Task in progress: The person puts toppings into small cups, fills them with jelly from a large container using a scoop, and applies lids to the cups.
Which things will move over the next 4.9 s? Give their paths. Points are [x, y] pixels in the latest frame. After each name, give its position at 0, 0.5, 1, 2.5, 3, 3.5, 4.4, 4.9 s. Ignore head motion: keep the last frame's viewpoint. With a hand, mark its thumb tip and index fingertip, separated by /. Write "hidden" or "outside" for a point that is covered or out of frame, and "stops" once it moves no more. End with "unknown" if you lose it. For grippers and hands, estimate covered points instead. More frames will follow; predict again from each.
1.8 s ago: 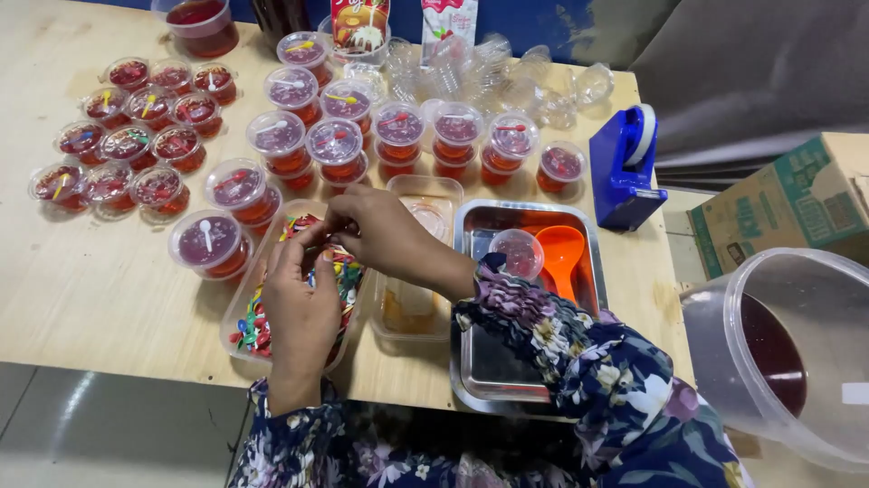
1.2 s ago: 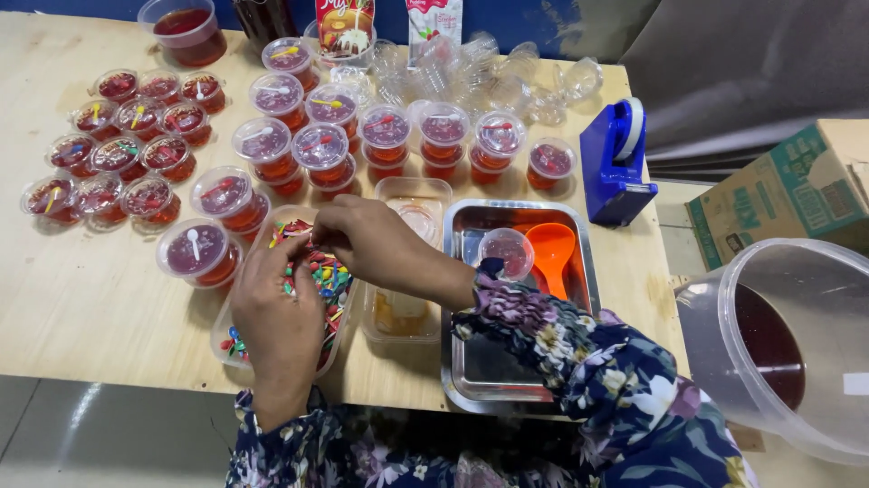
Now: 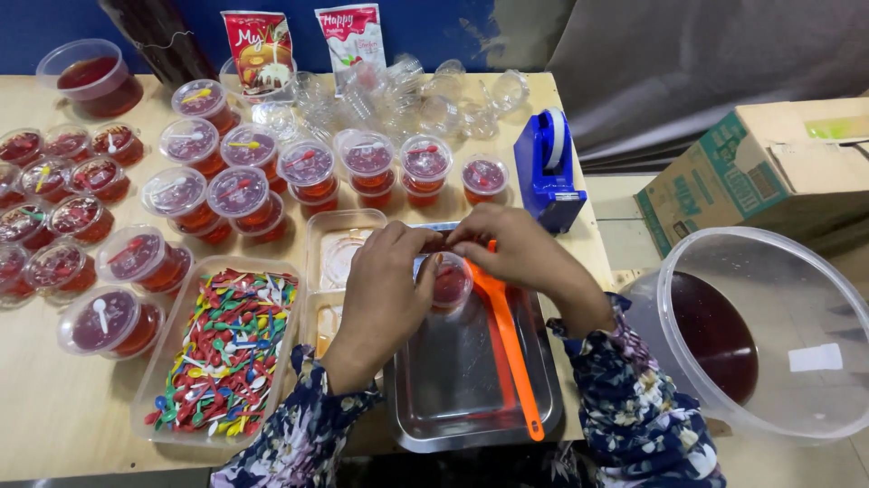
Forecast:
piece of clear tape: hidden hidden [560, 186] [438, 224] [434, 222] [435, 221] hidden hidden
left hand: [438, 259]/[440, 242] [535, 206]/[540, 182] [553, 219]/[555, 192] [451, 242]/[441, 216] [444, 241]/[444, 239] [443, 246]/[441, 244] [424, 250]/[427, 211] [437, 283]/[435, 218]
right hand: [455, 251]/[450, 243] [573, 173]/[572, 180] [567, 188]/[567, 188] [446, 214]/[443, 204] [441, 227]/[442, 216] [453, 214]/[444, 212] [439, 272]/[438, 267] [435, 272]/[433, 267]

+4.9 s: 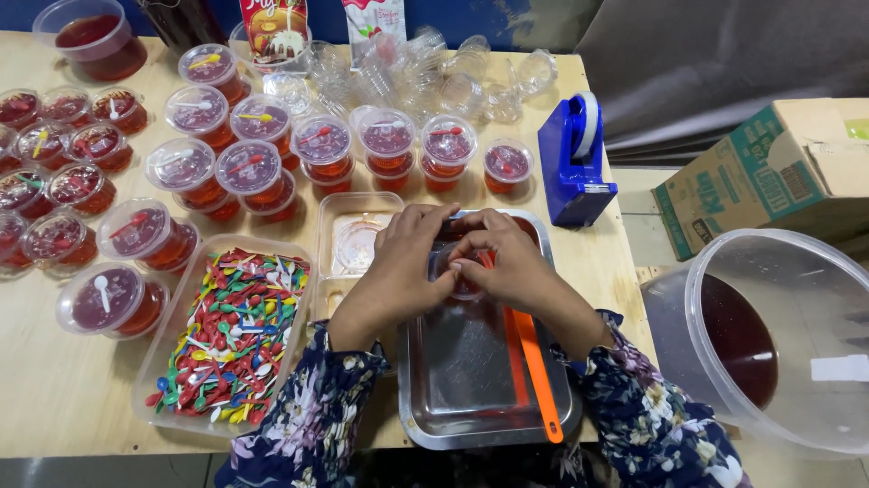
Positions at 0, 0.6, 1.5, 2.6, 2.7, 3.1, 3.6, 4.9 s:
left hand: [456, 281]/[458, 211] [456, 286]/[462, 214] [447, 259]/[452, 210] [456, 281]/[459, 212] [457, 280]/[459, 215] [448, 263]/[453, 212] stops
right hand: [455, 268]/[452, 263] [454, 260]/[455, 241] [463, 279]/[461, 254] [455, 257]/[457, 243] [457, 256]/[456, 243] [456, 265]/[452, 244] stops

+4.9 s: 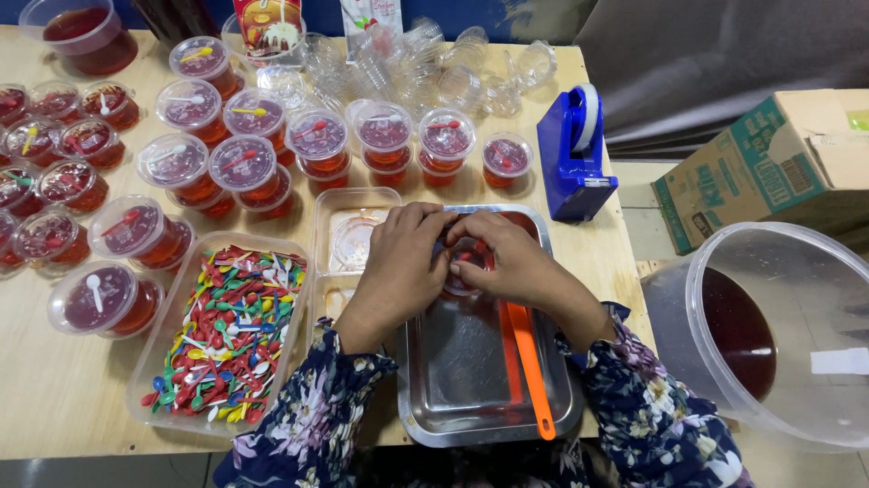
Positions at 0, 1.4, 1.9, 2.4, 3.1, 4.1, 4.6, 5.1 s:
right hand: [452, 267]/[445, 239] [454, 270]/[447, 241] [453, 269]/[447, 245] [455, 254]/[451, 241] [457, 252]/[449, 244] [458, 254]/[452, 242] [467, 235]/[462, 230] [480, 247]/[477, 235]

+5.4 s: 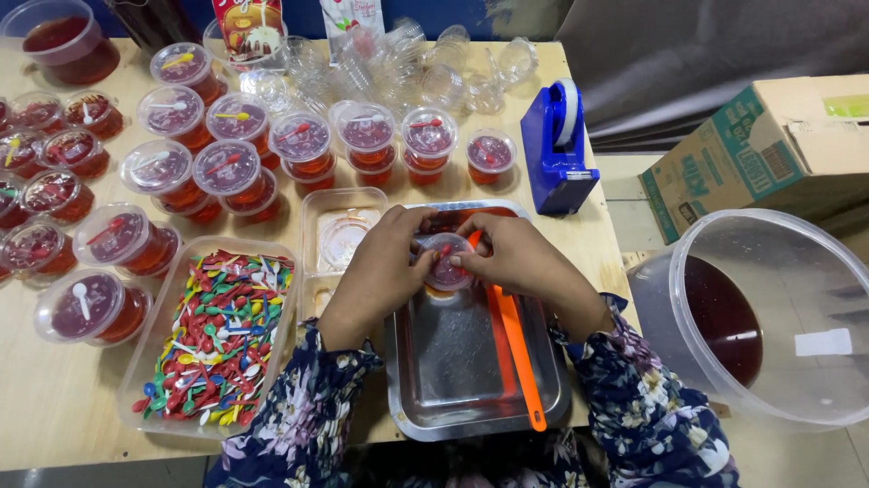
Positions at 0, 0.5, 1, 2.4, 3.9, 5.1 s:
lidded cup of red jelly: [447, 263] [449, 262] [484, 203] [497, 132] stops
tiny red plastic spoon: [444, 253] [446, 251] [475, 195] [493, 120] stops
left hand: [431, 256]/[437, 213] [426, 259]/[435, 224] [466, 215]/[479, 181] [497, 173]/[486, 123] [403, 325]/[399, 275] [324, 45]/[324, 82]
right hand: [461, 259]/[461, 239] [465, 252]/[455, 243] [498, 188]/[494, 177] [514, 118]/[515, 118] [434, 289]/[431, 268] [337, 64]/[353, 97]

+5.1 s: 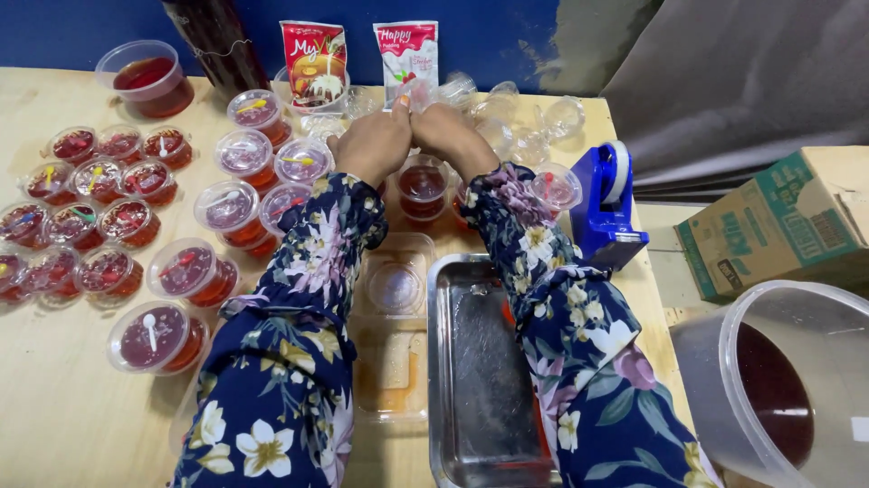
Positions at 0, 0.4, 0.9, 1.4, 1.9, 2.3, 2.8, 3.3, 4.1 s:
empty clear plastic cup: [417, 95] [417, 91] [418, 92] [414, 92] [408, 74] [405, 69] [435, 104] [484, 161] [486, 304]
left hand: [399, 99]/[389, 129] [391, 83]/[408, 133] [388, 86]/[392, 119] [393, 102]/[402, 129] [382, 76]/[397, 111] [379, 69]/[396, 112] [377, 50]/[409, 72] [471, 172]/[462, 149] [482, 345]/[473, 310]
right hand: [402, 113]/[412, 142] [412, 82]/[414, 131] [410, 99]/[414, 133] [409, 92]/[421, 78] [412, 64]/[402, 109] [403, 56]/[407, 111] [390, 56]/[400, 79] [487, 225]/[481, 202] [554, 340]/[535, 326]

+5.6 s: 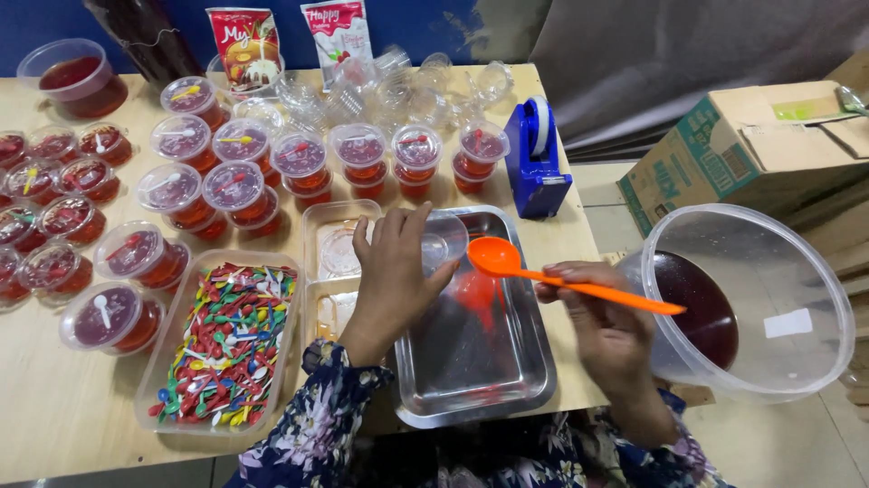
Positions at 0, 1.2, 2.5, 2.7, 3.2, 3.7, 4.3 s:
orange plastic scoop: [570, 283] [666, 280] [674, 263] [673, 269] [667, 279] [674, 272] [675, 272]
right hand: [560, 287]/[562, 280] [649, 299]/[659, 301] [654, 272]/[659, 268] [655, 273]/[659, 265] [643, 297]/[649, 300] [657, 279]/[658, 269] [648, 282]/[655, 280]

